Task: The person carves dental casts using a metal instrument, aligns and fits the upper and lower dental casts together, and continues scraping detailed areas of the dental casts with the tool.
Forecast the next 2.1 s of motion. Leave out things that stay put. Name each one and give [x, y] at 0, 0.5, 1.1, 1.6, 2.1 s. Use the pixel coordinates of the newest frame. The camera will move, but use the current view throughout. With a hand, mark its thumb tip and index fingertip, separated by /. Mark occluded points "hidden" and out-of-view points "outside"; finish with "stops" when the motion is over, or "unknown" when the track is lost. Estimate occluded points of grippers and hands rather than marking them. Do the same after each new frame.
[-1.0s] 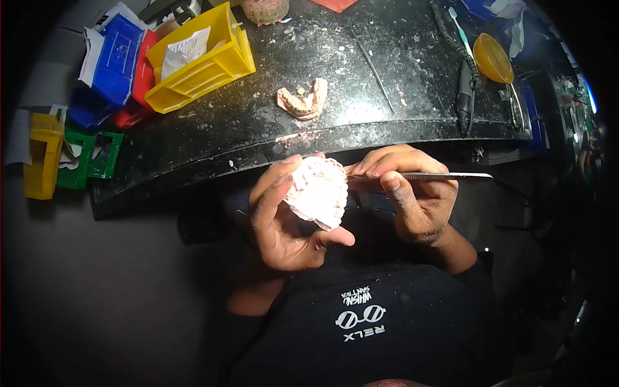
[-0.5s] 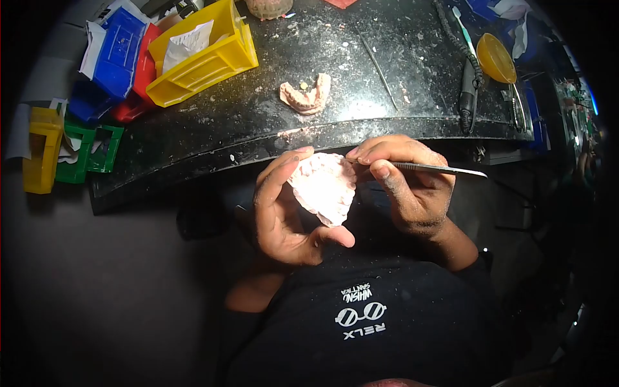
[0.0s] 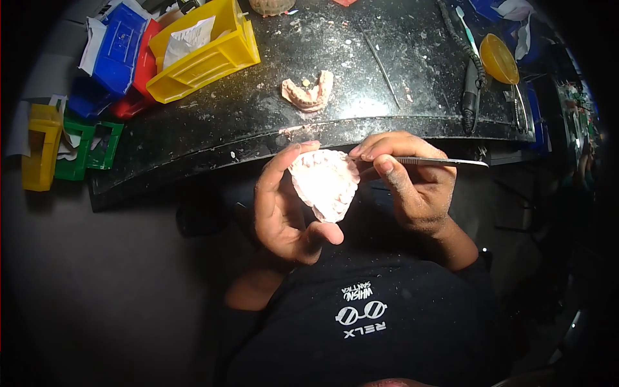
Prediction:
pink upper dental cast: [326, 184] [327, 188] [330, 187] [340, 195] [338, 194]
left hand: [344, 254]/[290, 146] [296, 241]/[305, 143] [312, 228]/[312, 140] [341, 255]/[318, 154] [337, 253]/[314, 151]
right hand: [377, 159]/[369, 159] [369, 168]/[366, 165] [369, 167]/[364, 166] [391, 166]/[379, 165] [382, 167]/[372, 167]

